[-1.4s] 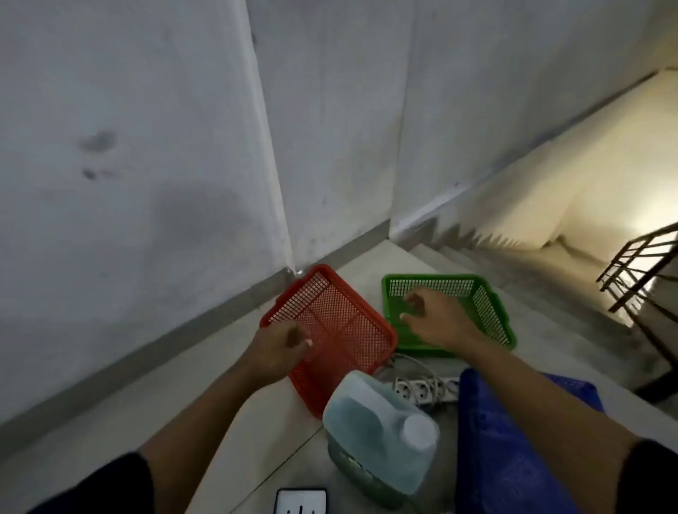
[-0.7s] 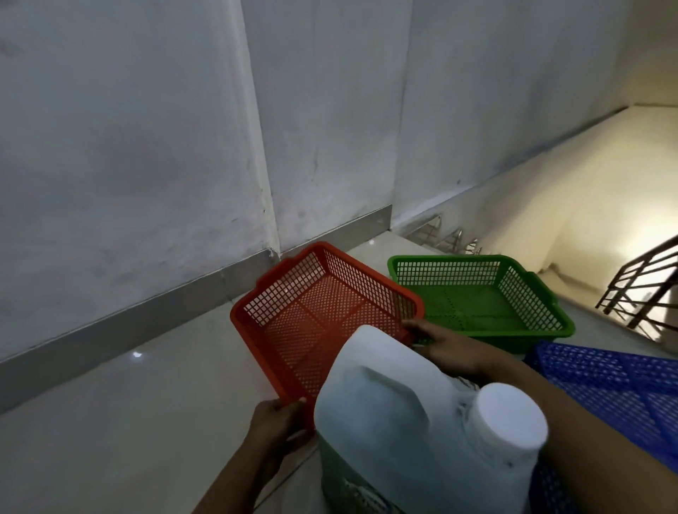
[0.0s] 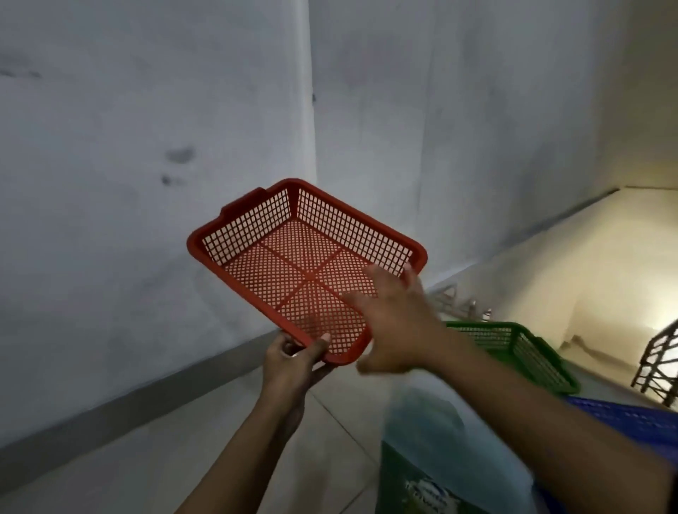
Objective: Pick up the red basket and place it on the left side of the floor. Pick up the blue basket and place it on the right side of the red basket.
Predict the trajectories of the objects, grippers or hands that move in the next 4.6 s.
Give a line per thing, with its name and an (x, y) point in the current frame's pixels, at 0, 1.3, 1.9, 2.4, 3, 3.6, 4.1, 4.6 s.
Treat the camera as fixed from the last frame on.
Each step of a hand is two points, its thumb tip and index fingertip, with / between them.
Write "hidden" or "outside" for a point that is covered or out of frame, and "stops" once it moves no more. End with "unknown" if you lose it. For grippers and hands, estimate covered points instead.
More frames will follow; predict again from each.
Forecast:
red plastic basket: (307, 270) outside outside hidden hidden hidden hidden outside
blue plastic basket: (625, 429) (625, 429) (625, 429) (625, 429) outside outside (580, 248) (177, 319)
left hand: (327, 331)/(318, 320) outside outside (376, 379)/(360, 358) outside/(639, 491) outside/(636, 443) (477, 216)/(477, 211) (199, 261)/(190, 265)
right hand: (344, 359)/(341, 289) outside outside (379, 370)/(379, 320) outside outside (617, 262)/(610, 285) (287, 310)/(299, 312)

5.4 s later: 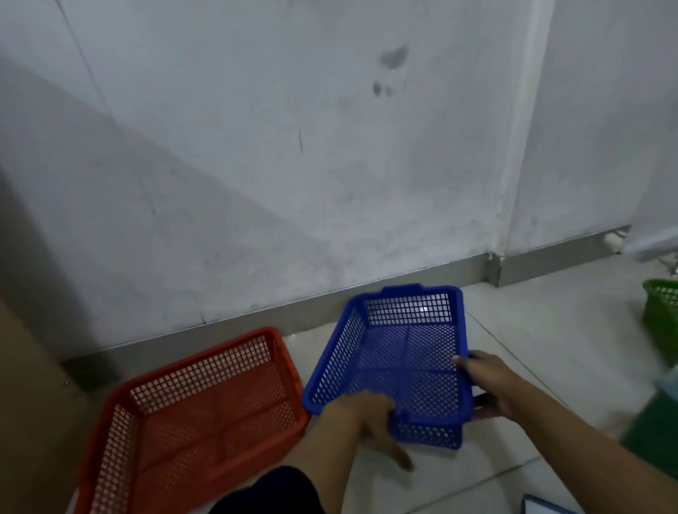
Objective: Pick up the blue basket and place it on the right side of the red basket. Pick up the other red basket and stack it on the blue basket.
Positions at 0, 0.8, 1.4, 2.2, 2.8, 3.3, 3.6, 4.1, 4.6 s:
blue plastic basket: (397, 360) (360, 359) (406, 405) stops
red plastic basket: hidden hidden hidden hidden hidden outside outside (457, 236) (378, 328)
left hand: (408, 452)/(394, 411) (428, 400)/(416, 387) outside outside outside outside outside (489, 286)/(479, 268) (326, 369)/(323, 347)
right hand: (455, 366)/(454, 372) (440, 384)/(446, 360) outside outside outside unknown

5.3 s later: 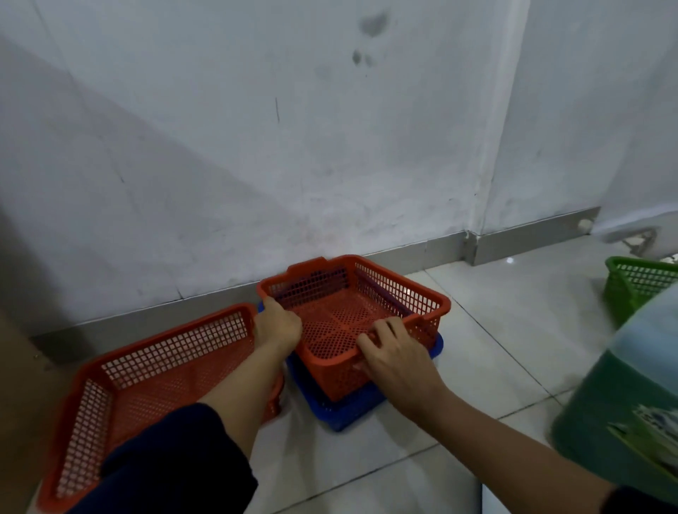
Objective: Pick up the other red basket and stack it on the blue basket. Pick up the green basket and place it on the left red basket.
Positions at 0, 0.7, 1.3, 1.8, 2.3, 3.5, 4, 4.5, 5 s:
red plastic basket: (350, 318) (366, 331) stops
green plastic basket: (639, 284) (639, 284) (639, 284) (639, 284) (639, 284) outside outside outside (474, 199)
left hand: (286, 312)/(275, 301) (435, 277)/(424, 279) outside outside outside outside outside outside (457, 243)/(439, 229)
right hand: (358, 379)/(367, 357) (453, 332)/(451, 301) outside outside outside outside outside outside (524, 215)/(498, 187)

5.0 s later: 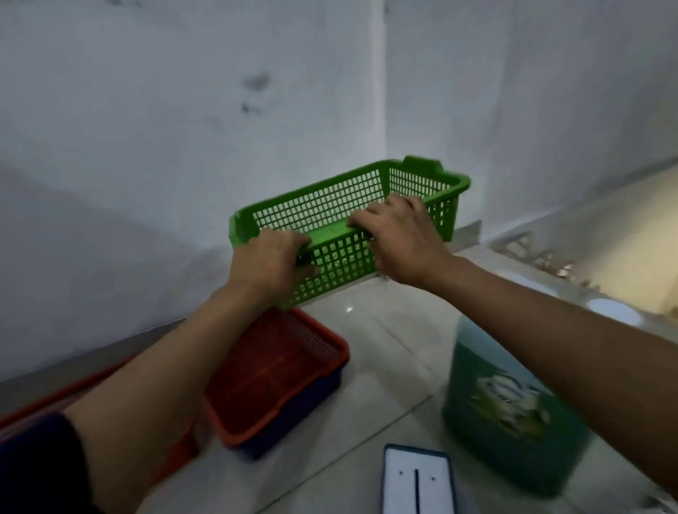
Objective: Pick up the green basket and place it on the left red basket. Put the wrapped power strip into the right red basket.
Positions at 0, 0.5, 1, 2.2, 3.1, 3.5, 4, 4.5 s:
green plastic basket: (347, 225) (48, 381) (15, 445) hidden hidden hidden (111, 411) (111, 411)
white power strip with thickly wrapped cord: outside outside outside outside outside outside (404, 452) (262, 365)
left hand: (321, 264)/(307, 254) (16, 455)/outside outside (490, 495)/(491, 467) outside/(638, 495) outside/(640, 502) (332, 468)/(351, 429) (215, 364)/(220, 336)
right hand: (369, 237)/(347, 216) (206, 364)/(180, 335) (179, 443)/(158, 421) outside/(529, 489) outside/(661, 481) outside/(675, 494) (437, 494)/(404, 455) (242, 376)/(259, 357)

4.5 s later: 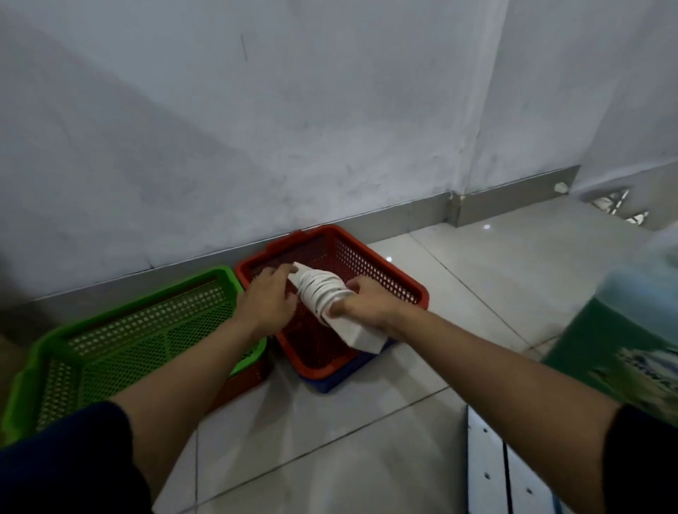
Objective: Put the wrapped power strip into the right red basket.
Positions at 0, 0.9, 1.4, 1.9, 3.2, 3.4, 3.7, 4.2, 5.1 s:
white power strip with thickly wrapped cord: (331, 302) (296, 312) stops
left hand: (292, 295)/(295, 267) (409, 222)/(406, 223) outside outside outside outside outside outside outside
right hand: (324, 312)/(337, 294) (412, 252)/(417, 228) outside outside outside outside unknown

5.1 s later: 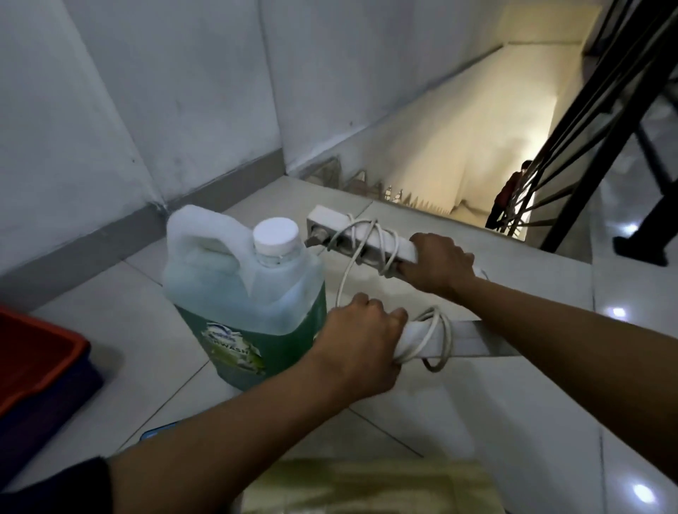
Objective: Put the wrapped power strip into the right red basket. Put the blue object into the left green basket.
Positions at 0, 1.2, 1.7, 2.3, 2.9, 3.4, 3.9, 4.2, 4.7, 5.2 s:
white power strip with red switch and short looped cord: (445, 339) outside outside outside stops
white power strip with red switch and loosely wound cord: (376, 244) outside outside outside stops
blue and white rectangular device: (159, 431) (159, 431) (159, 431) (159, 431) (156, 510) outside outside outside outside outside
left hand: (405, 348)/(403, 310) outside outside (92, 417)/(84, 385) (140, 475)/(139, 480) outside outside outside outside outside
right hand: (387, 267)/(407, 257) outside outside (107, 420)/(107, 370) (159, 467)/(186, 417) outside outside outside outside outside

